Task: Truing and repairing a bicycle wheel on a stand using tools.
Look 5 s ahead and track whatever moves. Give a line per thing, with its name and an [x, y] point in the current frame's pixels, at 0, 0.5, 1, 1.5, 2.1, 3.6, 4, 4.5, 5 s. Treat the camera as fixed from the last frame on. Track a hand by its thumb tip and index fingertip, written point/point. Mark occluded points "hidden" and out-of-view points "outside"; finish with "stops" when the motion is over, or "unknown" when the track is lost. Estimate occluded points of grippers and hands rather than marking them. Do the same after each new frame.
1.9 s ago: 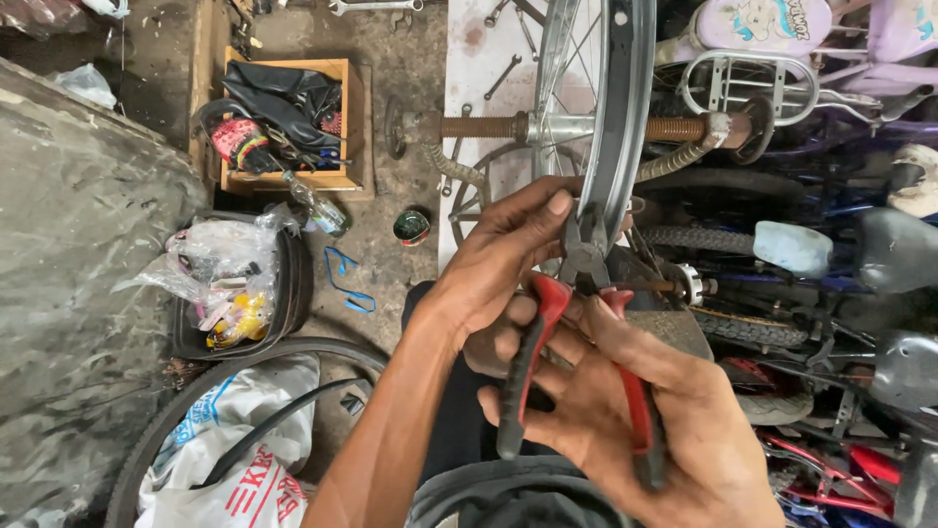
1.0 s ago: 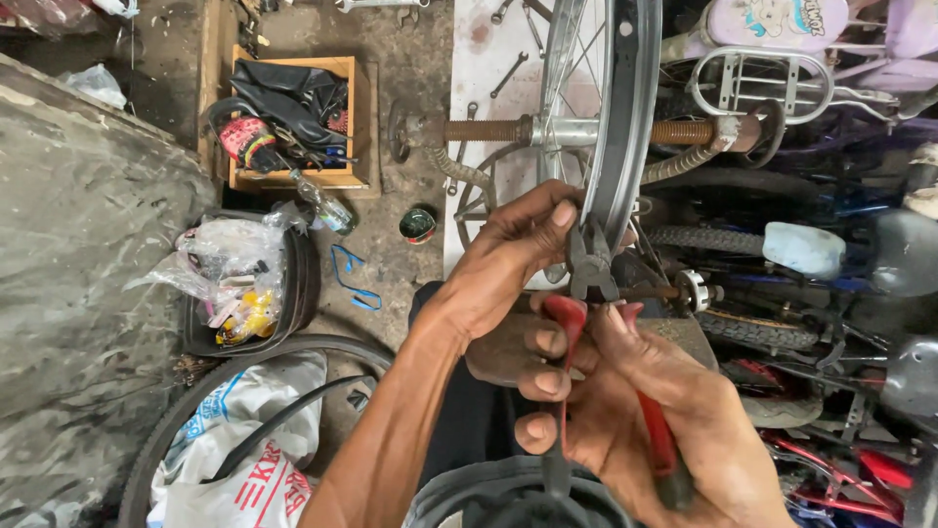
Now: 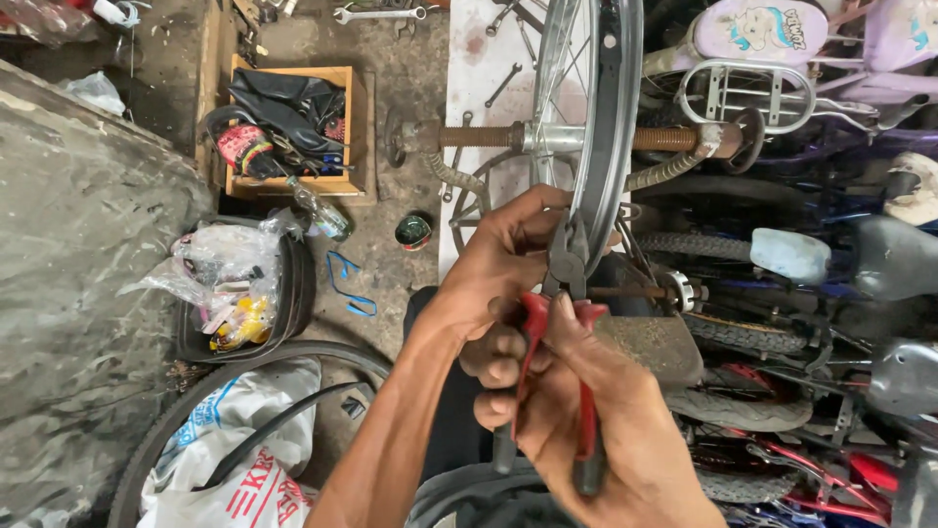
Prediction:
red and black handled pliers: [563, 312] [572, 316] [579, 318] [566, 326] [562, 323] [586, 310] [597, 308] [582, 342] [564, 341]
left hand: [574, 276]/[591, 218] [570, 272]/[589, 217] [577, 269]/[588, 219] [576, 270]/[589, 216] [577, 272]/[592, 213] [566, 277]/[593, 217] [566, 271]/[586, 213] [569, 250]/[592, 198] [545, 286]/[557, 242]
right hand: [567, 301]/[507, 315] [570, 313]/[538, 335] [587, 319]/[563, 344] [582, 334]/[521, 336] [554, 338]/[500, 299] [582, 304]/[561, 324] [596, 308]/[572, 333] [589, 369]/[517, 332] [564, 363]/[498, 336]

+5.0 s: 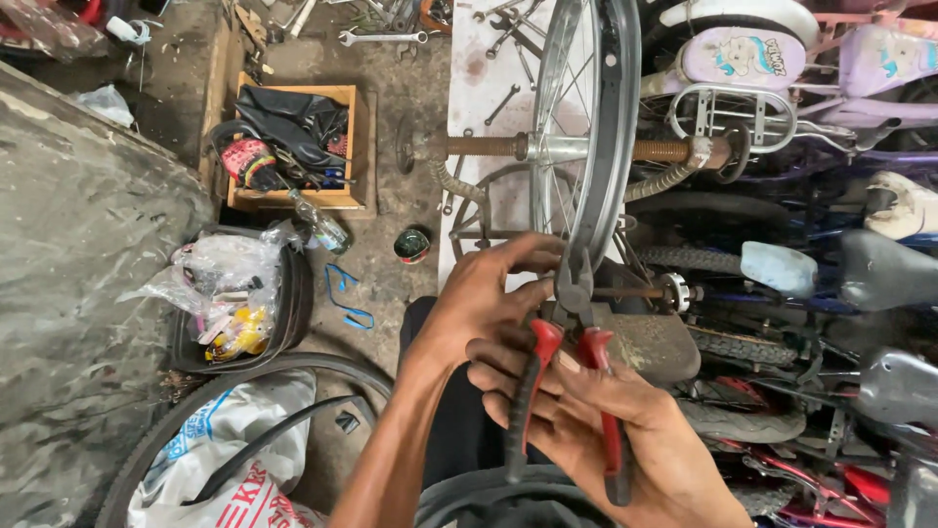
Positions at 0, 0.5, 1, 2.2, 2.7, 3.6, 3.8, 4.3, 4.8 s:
red and black handled pliers: [572, 334] [563, 314] [559, 347] [564, 305] [565, 313] [560, 342] [552, 352] [547, 330] [546, 312]
left hand: [551, 286]/[562, 244] [549, 288]/[577, 238] [561, 252]/[562, 217] [534, 289]/[556, 248] [538, 282]/[545, 252] [548, 281]/[565, 240] [540, 284]/[567, 235] [544, 282]/[563, 231] [540, 274]/[567, 223]
right hand: [573, 353]/[508, 331] [553, 329]/[510, 307] [550, 376]/[501, 342] [573, 289]/[528, 304] [564, 308]/[535, 334] [566, 362]/[513, 337] [553, 371]/[498, 347] [545, 342]/[493, 326] [536, 320]/[495, 304]

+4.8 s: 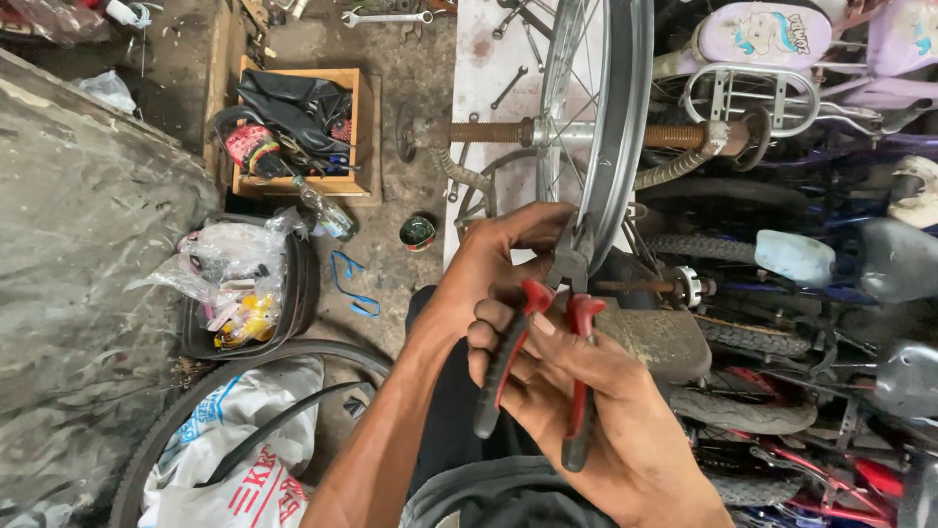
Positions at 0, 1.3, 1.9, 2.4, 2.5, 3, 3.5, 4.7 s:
red and black handled pliers: [560, 305] [579, 314] [578, 304] [569, 302] [579, 304] [594, 306] [506, 421] [803, 340]
left hand: [552, 265]/[581, 212] [556, 271]/[573, 224] [559, 286]/[575, 255] [553, 255]/[567, 254] [559, 289]/[568, 267] [555, 285]/[571, 259] [561, 286]/[570, 262] [572, 276]/[573, 251]
right hand: [549, 313]/[506, 296] [580, 312]/[542, 321] [570, 315]/[515, 297] [558, 309]/[516, 300] [572, 294]/[533, 309] [591, 301]/[560, 328] [474, 458]/[468, 398] [744, 330]/[733, 299]

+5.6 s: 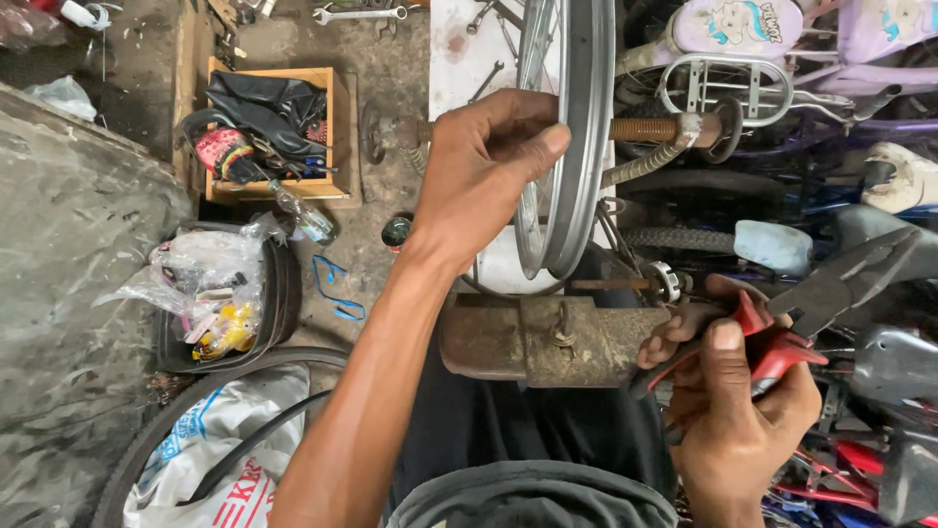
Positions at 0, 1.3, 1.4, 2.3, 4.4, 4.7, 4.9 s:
red and black handled pliers: [780, 326] [682, 212] [671, 207] [691, 203] [682, 345] stops
left hand: [565, 140]/[560, 114] [579, 52]/[568, 39] [577, 52]/[572, 50] [574, 58]/[579, 34] [574, 95]/[558, 103] [570, 42]/[549, 64] [574, 38]/[546, 77]
right hand: [724, 322]/[721, 288] [744, 281]/[706, 168] [740, 278]/[716, 184] [735, 230]/[741, 195] [661, 385]/[647, 346] stops

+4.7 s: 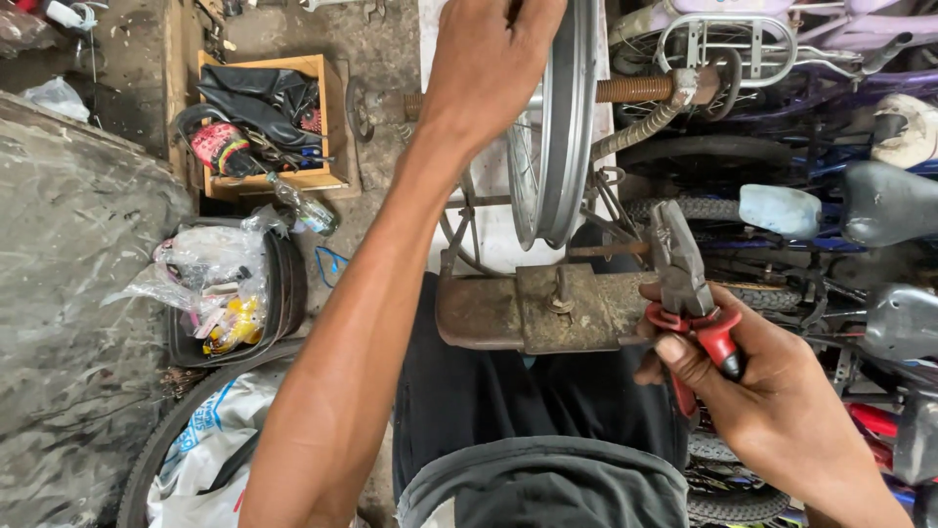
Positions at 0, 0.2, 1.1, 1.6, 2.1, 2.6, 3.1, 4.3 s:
silver spoked bicycle wheel: [558, 94] [559, 91] [553, 95] [552, 87] [552, 87] [549, 84] [548, 89] [532, 89]
left hand: outside/[535, 17] outside/[533, 32] [547, 160]/[538, 140] [449, 473]/[454, 461] unknown
right hand: [668, 343]/[652, 299] [666, 343]/[654, 302] [664, 342]/[651, 297] [661, 347]/[653, 303] [652, 343]/[649, 302] [650, 339]/[648, 301] [654, 342]/[650, 295] [645, 342]/[636, 303]

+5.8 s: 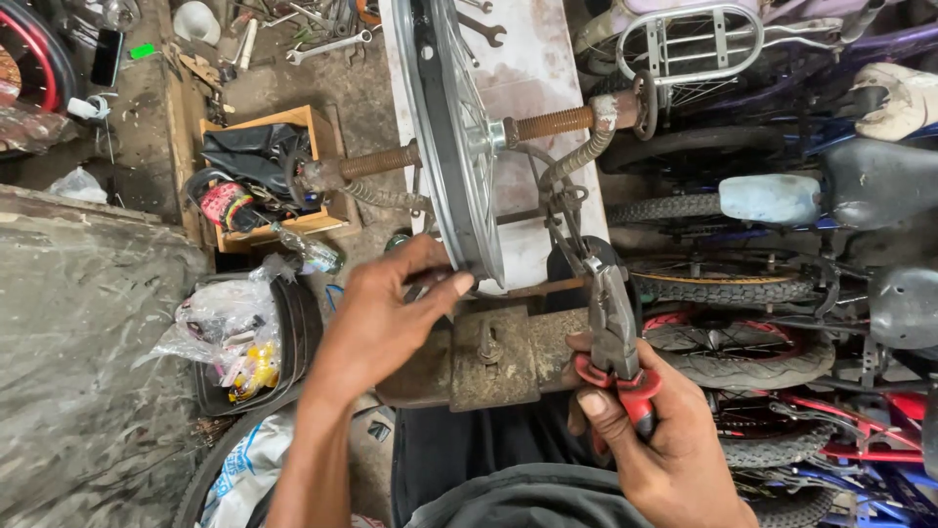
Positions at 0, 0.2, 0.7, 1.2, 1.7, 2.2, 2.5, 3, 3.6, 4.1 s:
red and black handled pliers: [616, 364] [616, 360] [615, 366] [618, 367] [621, 368] [633, 366] [639, 357] [644, 357] [649, 354] [653, 355]
silver spoked bicycle wheel: [451, 139] [450, 135] [451, 137] [455, 137] [455, 138] [464, 140] [475, 137] [485, 133] [485, 135] [502, 130]
left hand: [466, 278]/[456, 263] [444, 207]/[430, 194] [471, 270]/[452, 268] [449, 218]/[440, 206] [479, 296]/[462, 262] [464, 223]/[451, 211] [475, 275]/[460, 229] [466, 190]/[427, 126] [474, 182]/[475, 170] [499, 173]/[496, 176]
right hand: [582, 395]/[577, 345] [585, 390]/[577, 343] [585, 395]/[577, 349] [586, 398]/[579, 349] [589, 399]/[580, 353] [597, 396]/[592, 346] [602, 389]/[599, 340] [607, 388]/[604, 338] [610, 381]/[610, 334] [611, 380]/[612, 335]

